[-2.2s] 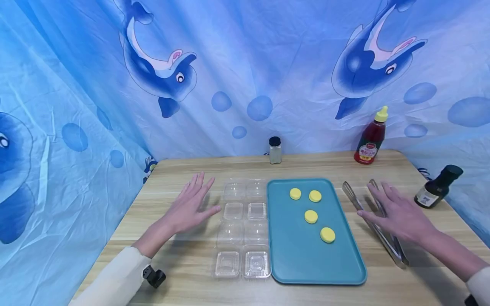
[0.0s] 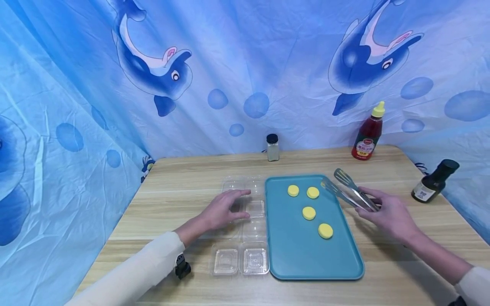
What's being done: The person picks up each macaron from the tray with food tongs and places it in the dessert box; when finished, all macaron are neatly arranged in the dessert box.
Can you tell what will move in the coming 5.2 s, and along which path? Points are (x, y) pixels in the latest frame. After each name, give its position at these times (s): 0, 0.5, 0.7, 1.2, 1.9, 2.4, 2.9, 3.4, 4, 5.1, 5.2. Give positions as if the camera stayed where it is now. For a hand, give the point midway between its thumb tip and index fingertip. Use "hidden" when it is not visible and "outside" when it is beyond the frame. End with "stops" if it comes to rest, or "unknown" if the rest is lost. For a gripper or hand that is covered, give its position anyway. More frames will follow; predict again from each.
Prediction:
metal food tongs: (361, 201) (350, 202) (347, 203) (346, 203) (341, 196) (308, 197) (287, 202) (284, 203) (284, 202) (311, 193) (313, 193)
yellow macaron: (312, 193) (312, 193) (312, 193) (312, 192) (309, 186) (274, 190) (254, 202) stops
right hand: (359, 201) (347, 206) (344, 207) (343, 207) (339, 199) (301, 198) (277, 205) (273, 203) (273, 204) (300, 195) (303, 194)

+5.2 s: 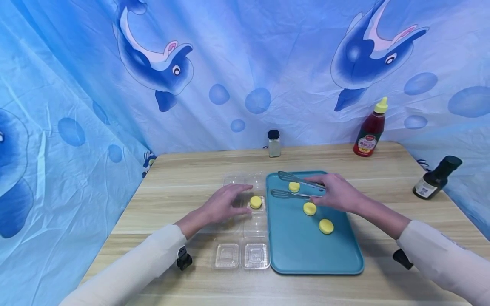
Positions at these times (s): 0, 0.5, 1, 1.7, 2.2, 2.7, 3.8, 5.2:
metal food tongs: (315, 190) (321, 190) (326, 191) (330, 191) (330, 191) (324, 189) (276, 194) (263, 196)
yellow macaron: (294, 187) (294, 187) (294, 187) (295, 186) (294, 186) (288, 185) (241, 195) (234, 203)
left hand: (247, 200) (236, 198) (222, 202) stops
right hand: (305, 191) (311, 191) (315, 192) (320, 192) (320, 192) (313, 189) (264, 194) (249, 198)

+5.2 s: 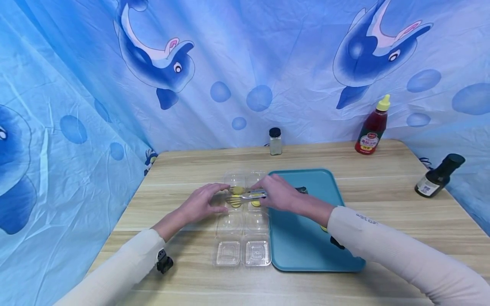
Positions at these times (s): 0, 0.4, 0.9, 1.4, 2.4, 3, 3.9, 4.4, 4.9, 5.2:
metal food tongs: (264, 194) (263, 194) (269, 187) (298, 184) (356, 207) (358, 210) (358, 209) (354, 208) (336, 216) (323, 222)
yellow macaron: (311, 207) (311, 207) (311, 207) (311, 207) (311, 207) (311, 207) (312, 205) (307, 204) (288, 216) (275, 226)
right hand: (251, 196) (250, 196) (255, 190) (287, 186) (344, 209) (347, 211) (348, 211) (344, 209) (325, 218) (312, 227)

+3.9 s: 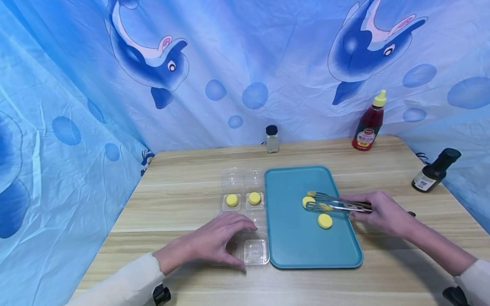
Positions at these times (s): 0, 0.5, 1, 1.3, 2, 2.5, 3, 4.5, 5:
metal food tongs: (354, 206) (350, 204) (332, 213) (319, 220) (302, 233) (297, 232) (293, 234) (296, 232) (307, 228)
yellow macaron: (309, 202) (303, 201) (285, 214) (272, 224) (257, 246) (254, 248) stops
right hand: (345, 208) (341, 206) (321, 216) (308, 225) (289, 238) (281, 238) (276, 242) (278, 241) (292, 233)

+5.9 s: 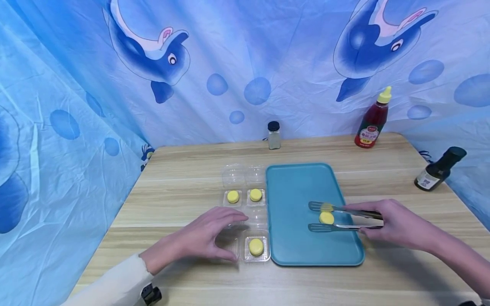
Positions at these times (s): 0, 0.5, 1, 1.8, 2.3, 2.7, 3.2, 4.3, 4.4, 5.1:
metal food tongs: (364, 219) (370, 222) (372, 223) (374, 224) (369, 221) (356, 220) (334, 220) (272, 236) (270, 236) (262, 238)
yellow macaron: (326, 218) (326, 218) (326, 218) (326, 220) (323, 220) (309, 220) (288, 222) (235, 245) (233, 245) (225, 247)
left hand: (237, 242) (224, 246) stops
right hand: (349, 223) (356, 224) (358, 226) (360, 228) (358, 224) (343, 224) (321, 224) (260, 240) (258, 239) (248, 241)

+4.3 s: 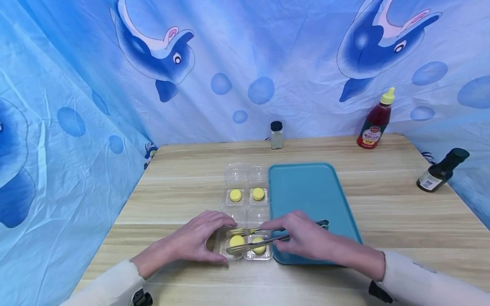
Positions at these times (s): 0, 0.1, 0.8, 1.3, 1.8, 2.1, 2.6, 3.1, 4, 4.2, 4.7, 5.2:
metal food tongs: (275, 234) (273, 234) (264, 236) (266, 235) (268, 234) (268, 233) (283, 225) (325, 212) (375, 197) (382, 201) (384, 211) (383, 212)
yellow macaron: (237, 243) (235, 243) (227, 245) stops
right hand: (263, 238) (261, 237) (251, 239) (252, 238) (254, 237) (254, 237) (268, 228) (313, 211) (368, 190) (375, 191) (379, 196) (379, 195)

